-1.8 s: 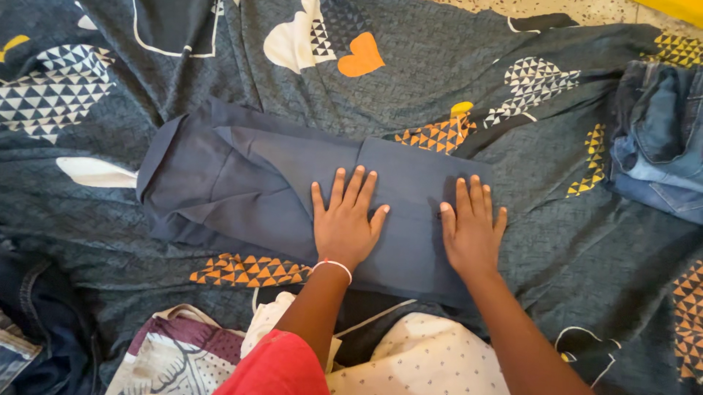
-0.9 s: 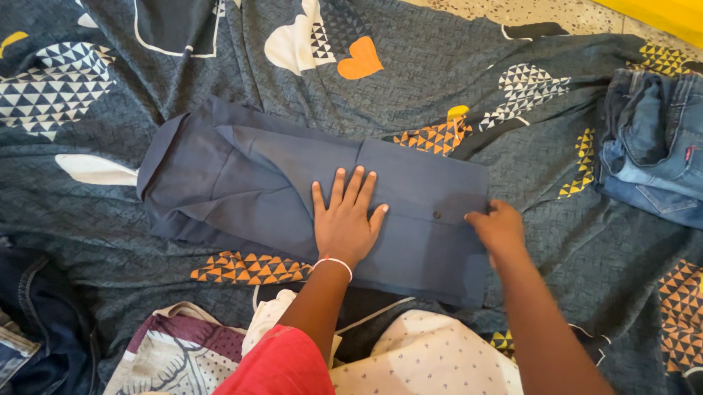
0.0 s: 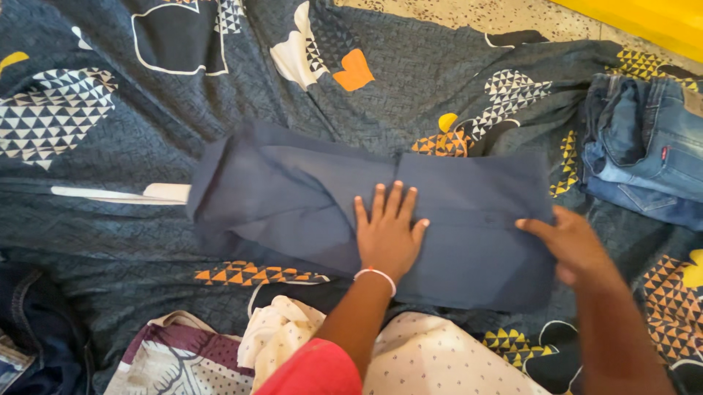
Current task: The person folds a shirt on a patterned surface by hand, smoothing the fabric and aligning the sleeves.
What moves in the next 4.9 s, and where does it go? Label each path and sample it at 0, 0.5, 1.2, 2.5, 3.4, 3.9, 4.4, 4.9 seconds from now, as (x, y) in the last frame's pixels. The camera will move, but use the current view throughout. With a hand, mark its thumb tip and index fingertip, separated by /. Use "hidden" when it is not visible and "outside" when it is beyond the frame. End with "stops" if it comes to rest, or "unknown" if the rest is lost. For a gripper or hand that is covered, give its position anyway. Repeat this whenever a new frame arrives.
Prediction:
navy blue collared shirt: (371, 219) (396, 224) (325, 207) (332, 199) (384, 220) (387, 220) (382, 219) (375, 219)
left hand: (425, 222)/(411, 188) (427, 222)/(422, 193) (337, 180)/(382, 170) (443, 165)/(422, 155) (440, 215)/(421, 211) (438, 226)/(418, 218) (423, 221)/(405, 195) (429, 216)/(419, 218)
right hand: (523, 224)/(523, 213) (541, 228)/(539, 215) (375, 161)/(387, 152) (453, 176)/(429, 171) (537, 195)/(511, 187) (535, 200)/(511, 193) (560, 233)/(535, 229) (476, 228)/(491, 201)

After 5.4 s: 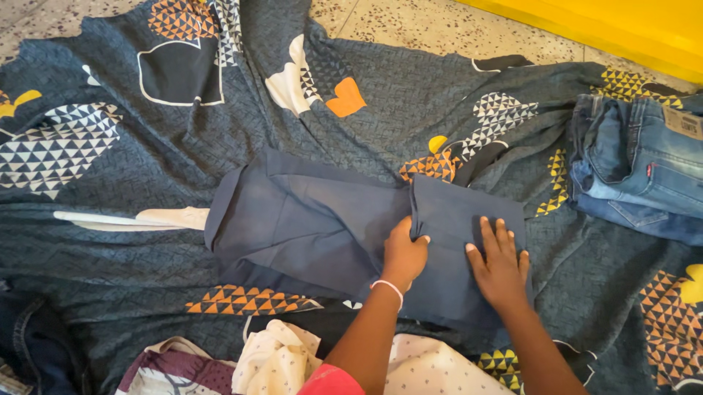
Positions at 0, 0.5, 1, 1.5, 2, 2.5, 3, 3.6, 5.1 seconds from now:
navy blue collared shirt: (368, 241) (364, 241) (363, 240) (361, 241) (368, 241) (299, 221) (301, 223) (297, 212) (310, 225)
left hand: (427, 238)/(421, 219) (407, 235)/(404, 219) (412, 229)/(391, 197) (430, 255)/(397, 214) (404, 207)/(386, 209) (290, 193)/(351, 185) (263, 185)/(323, 170) (265, 174)/(317, 168) (260, 189)/(242, 187)
right hand: (469, 248)/(486, 220) (469, 246)/(488, 219) (494, 240)/(511, 222) (502, 248)/(507, 248) (494, 226)/(496, 213) (314, 164)/(329, 162) (384, 220)/(380, 222) (368, 209)/(364, 208) (367, 231)/(373, 218)

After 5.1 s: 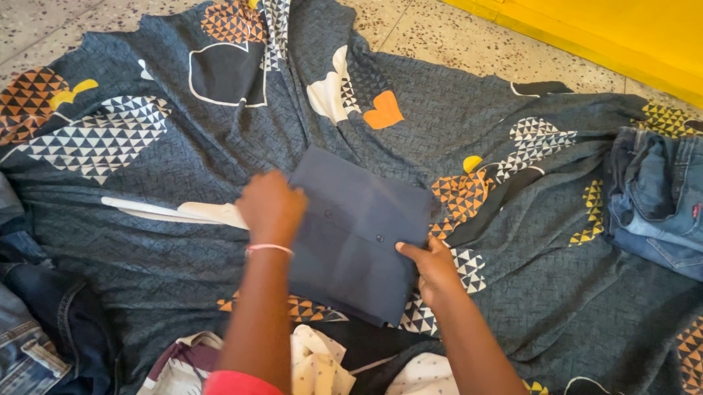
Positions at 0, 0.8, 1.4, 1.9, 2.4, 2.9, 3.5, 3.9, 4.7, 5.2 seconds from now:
navy blue collared shirt: (343, 234) (341, 238) (341, 238) (341, 238) (341, 238) (341, 238) (345, 245) (343, 245) (396, 256) (461, 253)
left hand: (298, 195)/(280, 191) (356, 206)/(336, 179) (360, 190)/(343, 162) (356, 194)/(332, 166) (341, 223)/(322, 190) (316, 228)/(293, 202) (309, 228)/(293, 205) (318, 211)/(292, 208) (345, 196)/(397, 187) (414, 195)/(456, 202)
right hand: (400, 246)/(405, 233) (367, 228)/(387, 197) (380, 211)/(397, 187) (385, 216)/(410, 197) (372, 248)/(402, 222) (368, 260)/(392, 231) (401, 242)/(406, 226) (391, 236)/(405, 204) (452, 278)/(471, 247) (536, 278)/(533, 256)

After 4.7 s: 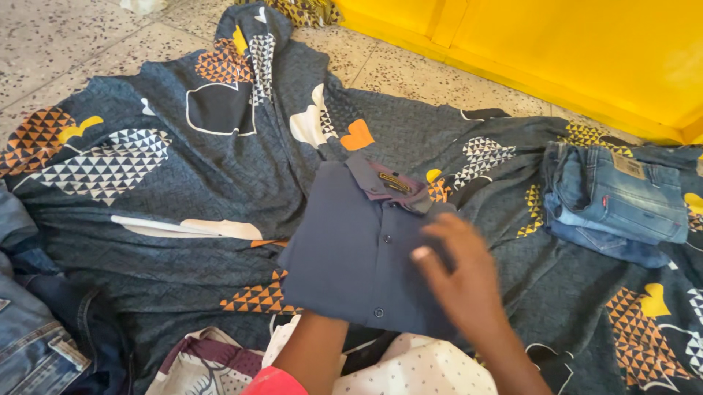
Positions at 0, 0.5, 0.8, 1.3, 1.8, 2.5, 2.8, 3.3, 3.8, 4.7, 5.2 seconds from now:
navy blue collared shirt: (373, 247) (428, 246) (438, 238) (422, 262) stops
left hand: (329, 200)/(372, 192) (385, 197)/(421, 202) (378, 180)/(396, 193) (414, 243)/(399, 203) (406, 248)/(386, 219) (408, 240)/(390, 208) (406, 224)/(389, 197) (426, 248)/(410, 214) (419, 262)/(400, 229) (418, 277)/(409, 253) (420, 260)/(414, 227)
right hand: (418, 255)/(431, 229) (489, 260)/(487, 245) (492, 255)/(499, 230) (472, 269)/(490, 244) (449, 252)/(471, 233) (437, 239)/(455, 217) (437, 225)/(458, 209) (432, 253)/(452, 231) (439, 269)/(461, 249) (441, 293)/(451, 264) (426, 272)/(445, 243)

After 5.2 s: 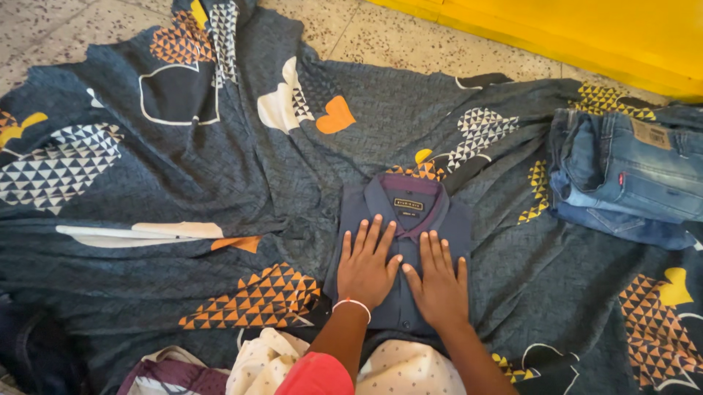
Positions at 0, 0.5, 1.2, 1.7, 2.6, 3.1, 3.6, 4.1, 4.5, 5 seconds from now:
left hand: (399, 257)/(392, 222) (397, 256)/(381, 218) (394, 215)/(366, 186) (394, 205)/(367, 181) (417, 247)/(403, 210) (413, 248)/(399, 211) (411, 247)/(396, 210) (411, 248)/(390, 207) stops
right hand: (407, 269)/(427, 236) (420, 247)/(446, 219) (420, 245)/(452, 217) (422, 245)/(453, 219) (432, 230)/(454, 207) (421, 220)/(438, 195) (445, 184)/(450, 173) (430, 203)/(444, 209) (432, 204)/(439, 198) (432, 227)/(443, 196)

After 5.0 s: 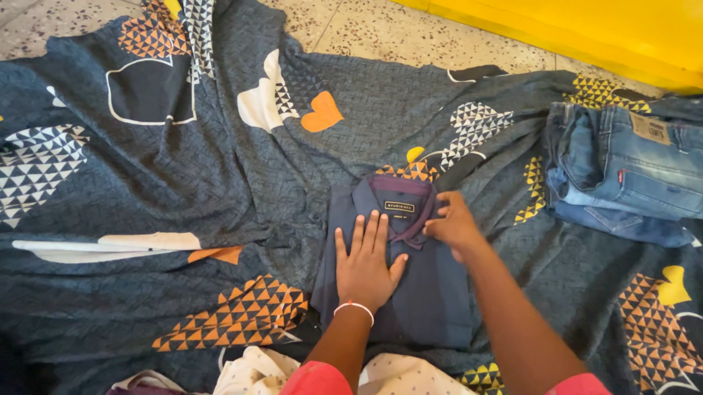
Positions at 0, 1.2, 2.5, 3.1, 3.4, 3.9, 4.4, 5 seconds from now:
navy blue collared shirt: (393, 266) (399, 264) (532, 257) (666, 263) outside outside (659, 141) (654, 140)
left hand: (405, 256)/(381, 214) (348, 248)/(322, 245) (461, 248)/(457, 193) (556, 201)/(575, 194) (629, 166)/(641, 144) (644, 99)/(645, 91) (593, 113)/(596, 91) (578, 119)/(581, 93)
right hand: (426, 229)/(437, 196) (445, 267)/(448, 262) (567, 281)/(571, 232) outside/(696, 220) outside outside (701, 141)/(693, 128) (692, 141)/(688, 122)

